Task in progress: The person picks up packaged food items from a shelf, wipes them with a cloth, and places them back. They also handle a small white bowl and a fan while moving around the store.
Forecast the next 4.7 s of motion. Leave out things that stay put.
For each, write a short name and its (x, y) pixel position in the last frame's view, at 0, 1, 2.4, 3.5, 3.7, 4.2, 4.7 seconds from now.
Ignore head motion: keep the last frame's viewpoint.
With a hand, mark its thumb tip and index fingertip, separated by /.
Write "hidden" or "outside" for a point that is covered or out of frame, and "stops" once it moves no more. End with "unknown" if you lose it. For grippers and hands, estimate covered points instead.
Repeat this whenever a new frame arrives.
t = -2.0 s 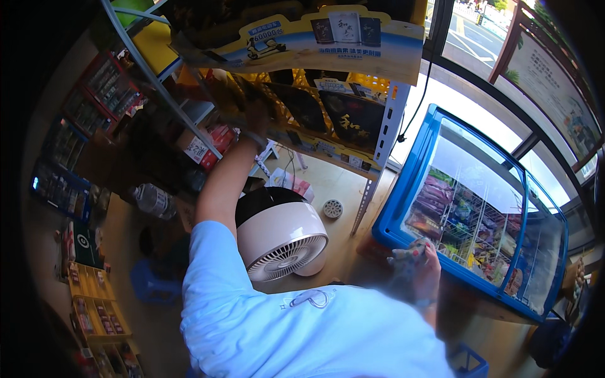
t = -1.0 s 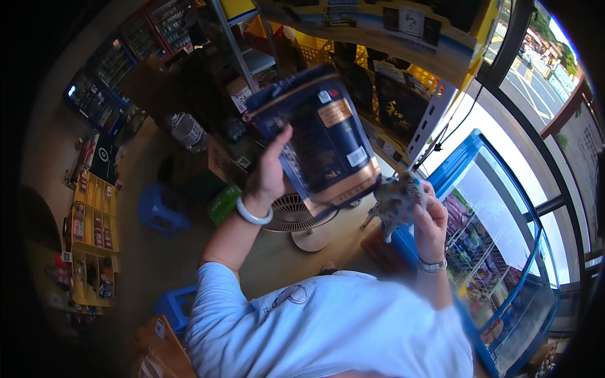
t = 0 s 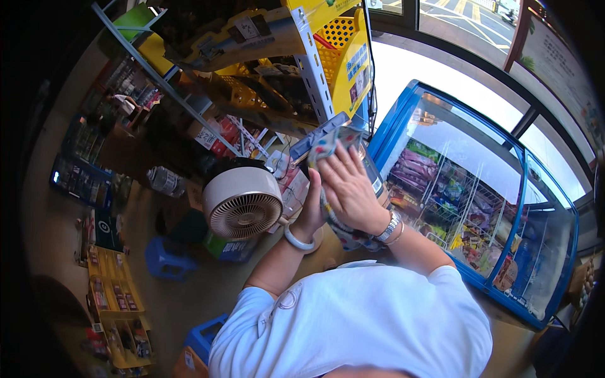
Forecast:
patterned cleaning cloth: (329, 161) (349, 196) (302, 191) (280, 172) (277, 165) (286, 169) (313, 186)
dark blue snack pouch with gold lettering: (336, 165) (297, 168) (296, 179) (310, 192) (312, 194) (285, 185) (259, 173)
left hand: (307, 170)/(336, 154) (263, 167)/(287, 153) (256, 190)/(289, 171) (260, 196)/(279, 173) (264, 195)/(278, 172) (260, 185)/(284, 167) (224, 187)/(241, 163)
right hand: (325, 184)/(322, 155) (347, 175)/(337, 173) (309, 220)/(298, 200) (282, 198)/(273, 169) (284, 193)/(273, 167) (286, 193)/(282, 162) (308, 189)/(306, 170)

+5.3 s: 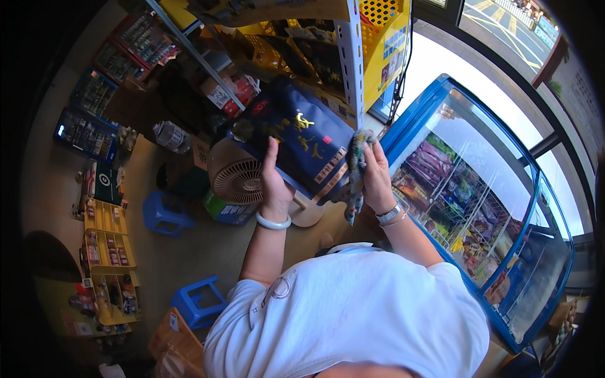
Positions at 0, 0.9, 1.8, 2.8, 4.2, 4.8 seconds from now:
patterned cleaning cloth: (356, 170) (368, 148) (385, 178) (355, 175) (355, 182) (352, 181)
dark blue snack pouch with gold lettering: (298, 139) (327, 170) (336, 168) (228, 61) (258, 46) (268, 50)
left hand: (265, 141)/(284, 129) (302, 178)/(301, 158) (282, 179)/(271, 155) (203, 64)/(208, 59) (235, 33)/(240, 29) (248, 32)/(251, 30)
right hand: (363, 144)/(356, 133) (364, 148)/(360, 142) (383, 188)/(381, 179) (354, 172)/(356, 169) (352, 181)/(356, 177) (350, 180)/(354, 177)

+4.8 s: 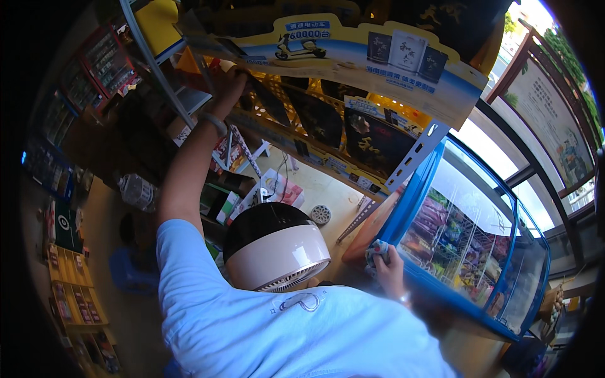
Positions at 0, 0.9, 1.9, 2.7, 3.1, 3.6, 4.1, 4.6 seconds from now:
patterned cleaning cloth: (377, 254) (380, 259) (376, 252) (381, 256) (387, 259) (397, 259) (404, 262) (402, 261)
dark blue snack pouch with gold lettering: (317, 117) (317, 117) (325, 113) (315, 116) (311, 113) (327, 115) (322, 113) (331, 113)
left hand: (244, 72)/(246, 68) (261, 85)/(260, 79) (303, 100)/(300, 77) (313, 82)/(310, 70) (306, 73)/(303, 68) (315, 70)/(311, 66) (308, 68)/(304, 64) (302, 65)/(296, 59)
right hand: (375, 254)/(377, 249) (378, 258)/(382, 254) (372, 254)/(375, 249) (379, 259)/(382, 256) (384, 259)/(388, 258) (395, 261)/(397, 259) stops

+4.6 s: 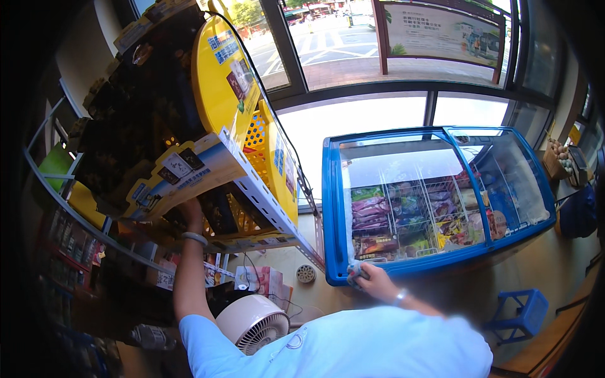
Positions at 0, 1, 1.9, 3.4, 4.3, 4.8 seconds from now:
patterned cleaning cloth: (356, 273) (349, 283) (321, 288) (340, 241) (343, 214) (356, 236)
dark blue snack pouch with gold lettering: hidden (153, 232) (187, 263) (363, 265) (364, 262) (368, 271)
left hand: (186, 187)/(181, 184) (165, 210)/(160, 204) (160, 273)/(158, 265) (352, 271)/(344, 255) (376, 271)/(360, 257) (376, 283)/(365, 263)
right hand: (355, 277)/(355, 273) (348, 285)/(350, 282) (319, 290)/(317, 285) (347, 259)/(332, 235) (342, 212)/(330, 199) (356, 244)/(347, 227)

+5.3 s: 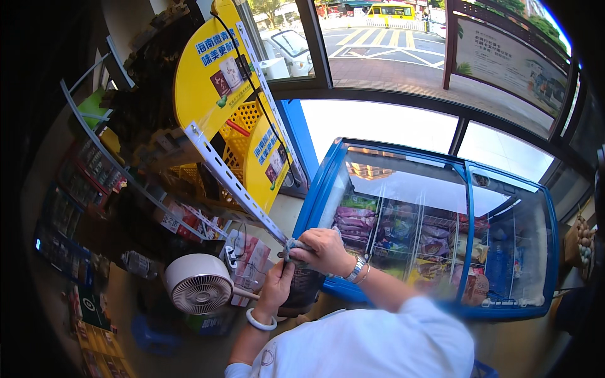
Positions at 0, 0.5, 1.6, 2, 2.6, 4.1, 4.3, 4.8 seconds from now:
patterned cleaning cloth: (295, 249) (324, 237) (326, 243) (299, 269) (310, 258) (294, 231) (285, 251) (277, 271)
dark blue snack pouch with gold lettering: (301, 282) (295, 273) (278, 224) (271, 255) (267, 256) (283, 271) (262, 264) (242, 261)
left hand: (292, 263)/(299, 258) (265, 261)/(276, 254) (264, 257)/(241, 246) (270, 258)/(262, 243) (251, 263)/(265, 250) (272, 277)/(287, 263) (246, 273)/(260, 254) (224, 269)/(239, 250)
right hand: (292, 253)/(304, 247) (318, 223)/(321, 230) (326, 246)/(323, 237) (308, 280)/(298, 268) (311, 264)/(306, 252) (298, 247)/(296, 219) (291, 272)/(287, 241) (289, 292)/(273, 270)

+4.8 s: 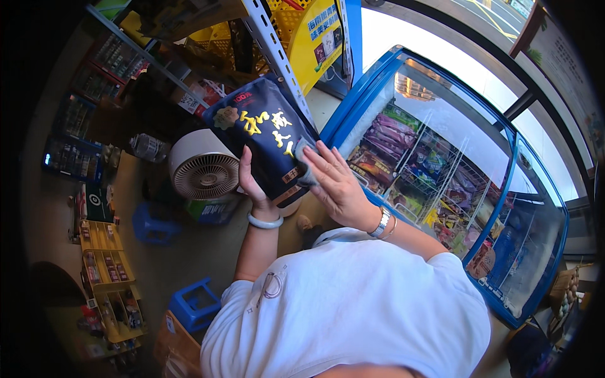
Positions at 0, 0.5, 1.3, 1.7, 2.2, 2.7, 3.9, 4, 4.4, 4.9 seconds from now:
patterned cleaning cloth: (306, 161) (285, 190) (333, 167) (338, 160) (345, 145) (329, 180) (365, 156) (369, 155) (348, 172) (348, 173)
dark blue snack pouch with gold lettering: (265, 142) (272, 131) (282, 154) (297, 163) (307, 169) (266, 153) (299, 153) (303, 147) (283, 163) (283, 158)
left hand: (242, 147)/(264, 128) (253, 141)/(281, 130) (258, 161)/(274, 143) (274, 169)/(292, 155) (281, 172)/(303, 157) (240, 165)/(259, 145) (260, 166)/(264, 166) (262, 167)/(270, 165) (287, 183)/(292, 154) (295, 169)/(303, 155)
right hand: (313, 189)/(302, 158) (303, 214)/(285, 188) (334, 163)/(326, 152) (334, 155)/(332, 160) (340, 142)/(337, 145) (325, 183)/(323, 183) (362, 160)/(362, 156) (366, 159)/(365, 154) (357, 177)/(345, 166) (355, 180)/(345, 169)

